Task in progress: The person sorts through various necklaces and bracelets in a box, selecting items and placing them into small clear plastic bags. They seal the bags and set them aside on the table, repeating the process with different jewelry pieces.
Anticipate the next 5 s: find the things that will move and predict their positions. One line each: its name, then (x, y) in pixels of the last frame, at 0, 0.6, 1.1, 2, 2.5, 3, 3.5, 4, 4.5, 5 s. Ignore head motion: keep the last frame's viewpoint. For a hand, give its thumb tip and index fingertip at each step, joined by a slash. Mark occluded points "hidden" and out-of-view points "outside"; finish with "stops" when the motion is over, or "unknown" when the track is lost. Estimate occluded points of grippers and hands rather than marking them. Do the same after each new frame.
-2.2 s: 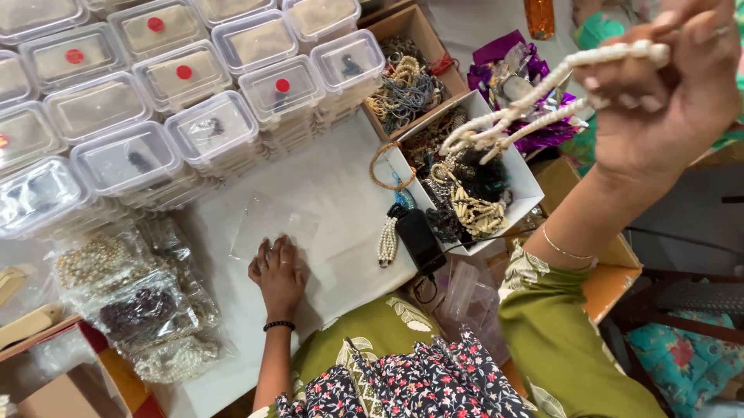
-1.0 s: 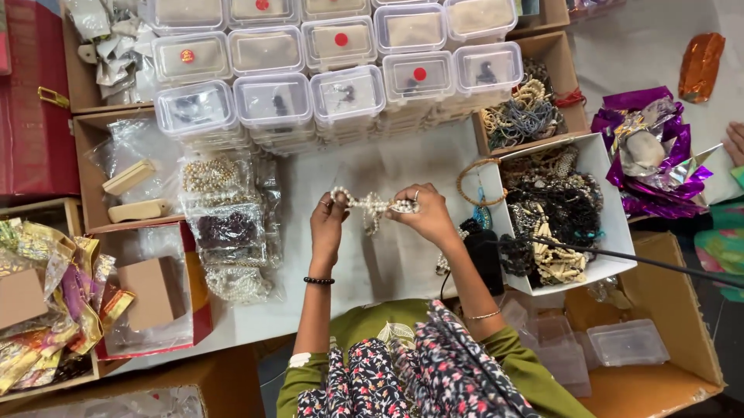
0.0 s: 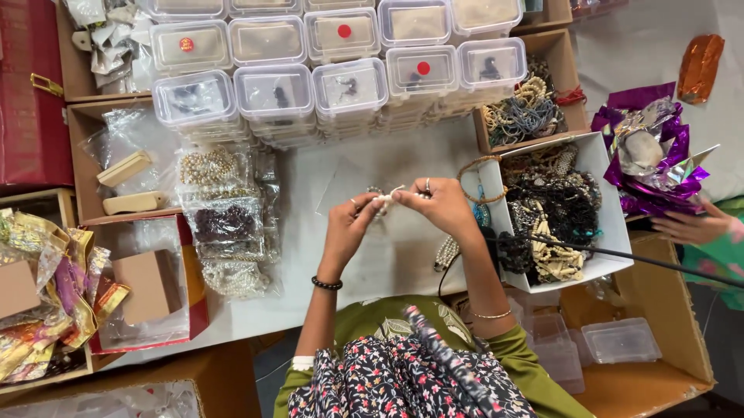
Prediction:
white bead necklace: (381, 201) (373, 202) (340, 208) (361, 215) (353, 226) (383, 223) (393, 226) (449, 244) (462, 250) (461, 248)
left hand: (380, 202)/(383, 197) (298, 204)/(310, 226) (229, 224)/(254, 171) (327, 194)/(350, 176) (285, 213)/(310, 208) (393, 229)/(399, 231) (412, 248)/(402, 243) (411, 311)/(415, 289) (399, 258)/(391, 230) (449, 262)/(438, 246)
right hand: (397, 197)/(412, 205) (424, 196)/(432, 195) (451, 199)/(448, 191) (408, 222)/(401, 210) (425, 204)/(419, 195) (415, 207)/(415, 194) (389, 232)/(373, 219) (426, 187)/(438, 159) (416, 177)/(407, 186) (446, 149)/(436, 156)

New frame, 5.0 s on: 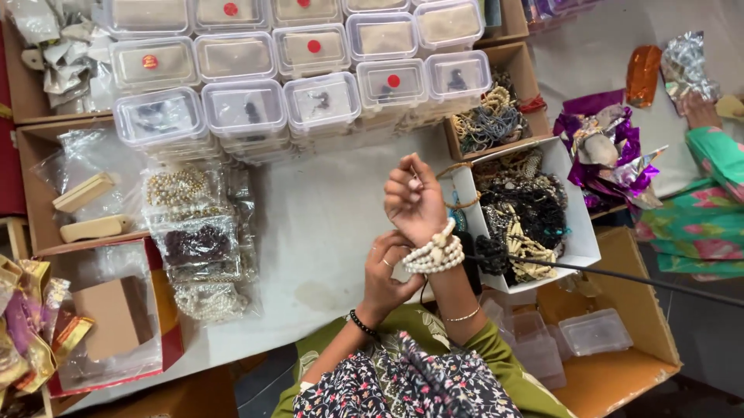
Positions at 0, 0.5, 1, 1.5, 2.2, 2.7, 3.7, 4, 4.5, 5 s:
white bead necklace: (434, 253) (416, 260) (410, 281) (416, 260) (383, 241) (339, 239) (360, 261) (364, 244) (411, 241) (413, 246)
left hand: (423, 268)/(412, 253) (406, 261)/(422, 261) (366, 261)/(369, 245) (371, 249)/(370, 238) (337, 238)/(347, 235) (321, 243)/(333, 225) (374, 260)/(377, 267) (387, 265)/(382, 265) (406, 254)/(404, 241) (402, 179)/(410, 167)
right hand: (412, 159)/(403, 166) (354, 198)/(346, 208) (356, 228)/(350, 233) (356, 225)/(357, 218) (336, 250)/(333, 251) (341, 232)/(341, 233) (362, 256)/(348, 260) (371, 231)/(341, 231) (419, 227)/(397, 218) (431, 228)/(412, 218)

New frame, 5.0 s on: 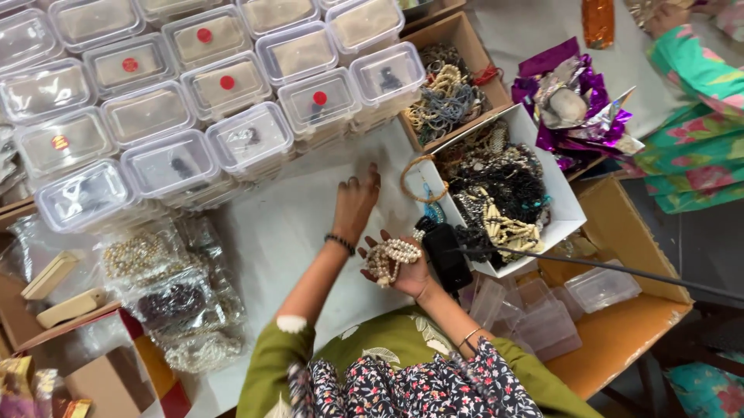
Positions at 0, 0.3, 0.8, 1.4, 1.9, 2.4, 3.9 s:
white bead necklace: (391, 258) (396, 258) (395, 261) (391, 260) (389, 254) (386, 256) (320, 228)
small clear plastic bag: (360, 165) (358, 154) (326, 182) (322, 232) (326, 222) (308, 223) (303, 223)
left hand: (367, 190)/(371, 176) (338, 158)/(362, 147) (322, 210)/(324, 202) (324, 277)/(326, 264) (327, 247)/(327, 246) (331, 246)/(329, 247) (323, 241)/(322, 232)
right hand: (405, 235)/(383, 230) (412, 237)/(392, 231) (411, 238)/(391, 231) (407, 237)/(384, 233) (407, 236)/(385, 230) (404, 237)/(381, 231) (330, 273)/(326, 260)

